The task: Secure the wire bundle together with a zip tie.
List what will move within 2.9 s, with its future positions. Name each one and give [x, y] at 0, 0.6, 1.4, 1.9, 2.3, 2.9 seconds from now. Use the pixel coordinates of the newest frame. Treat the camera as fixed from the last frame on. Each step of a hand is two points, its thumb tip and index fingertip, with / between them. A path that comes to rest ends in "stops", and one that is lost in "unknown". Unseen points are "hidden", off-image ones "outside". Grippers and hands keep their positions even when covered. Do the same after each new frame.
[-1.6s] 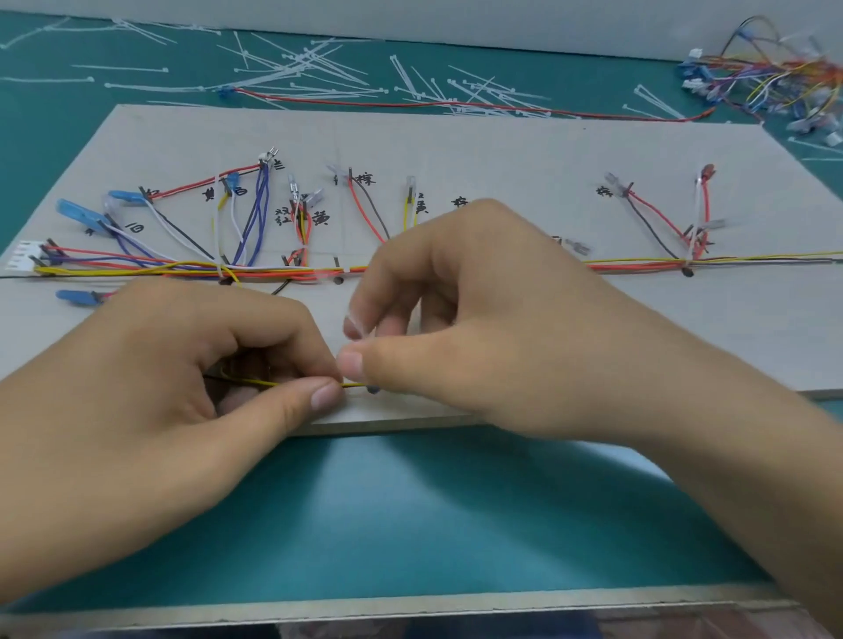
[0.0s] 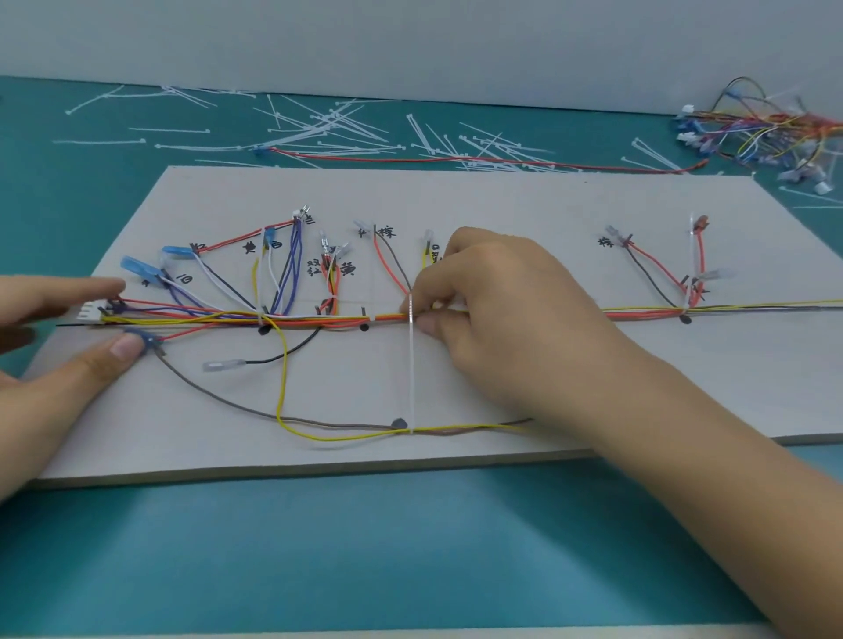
multicolored wire harness: [389, 319] [465, 317] [435, 316] [445, 314] [438, 285] [447, 80]
white zip tie: [411, 369] [411, 369] [411, 369] [516, 419] [517, 414] hidden
left hand: [118, 334]/[137, 264] [188, 316]/[182, 259] [235, 388]/[265, 344] [266, 285]/[276, 286] [252, 262]/[265, 265] [331, 293]/[327, 280]
right hand: [419, 313]/[399, 314] [514, 302]/[500, 318] [430, 267]/[427, 243] [337, 308]/[380, 306] [359, 257]/[377, 273] [400, 52]/[424, 71]

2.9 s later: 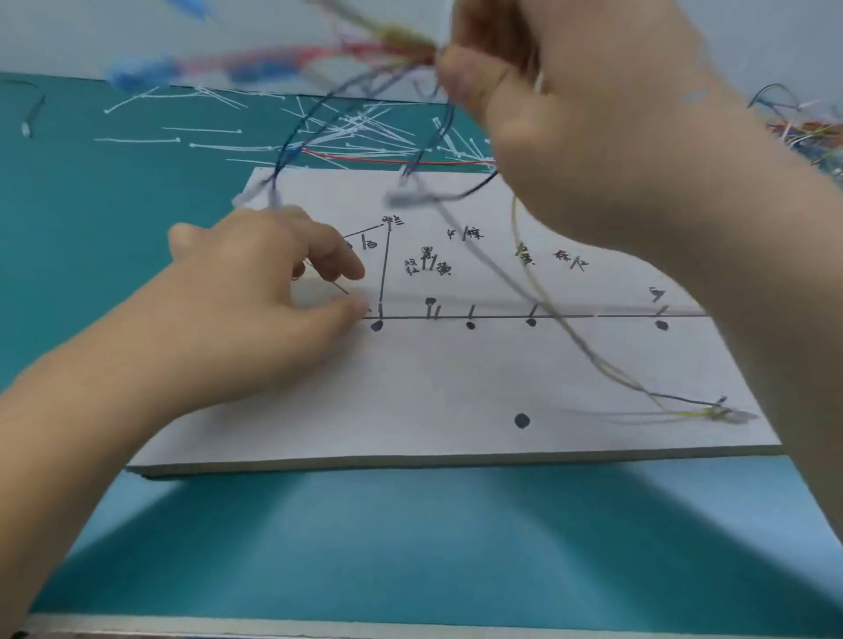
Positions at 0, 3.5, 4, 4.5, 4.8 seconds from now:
multicolored wire harness: [494, 86] [448, 331] [694, 151] outside outside
left hand: [366, 291]/[359, 279] [487, 235]/[485, 236] [446, 317]/[512, 232] [391, 254]/[413, 262] [395, 258]/[414, 262]

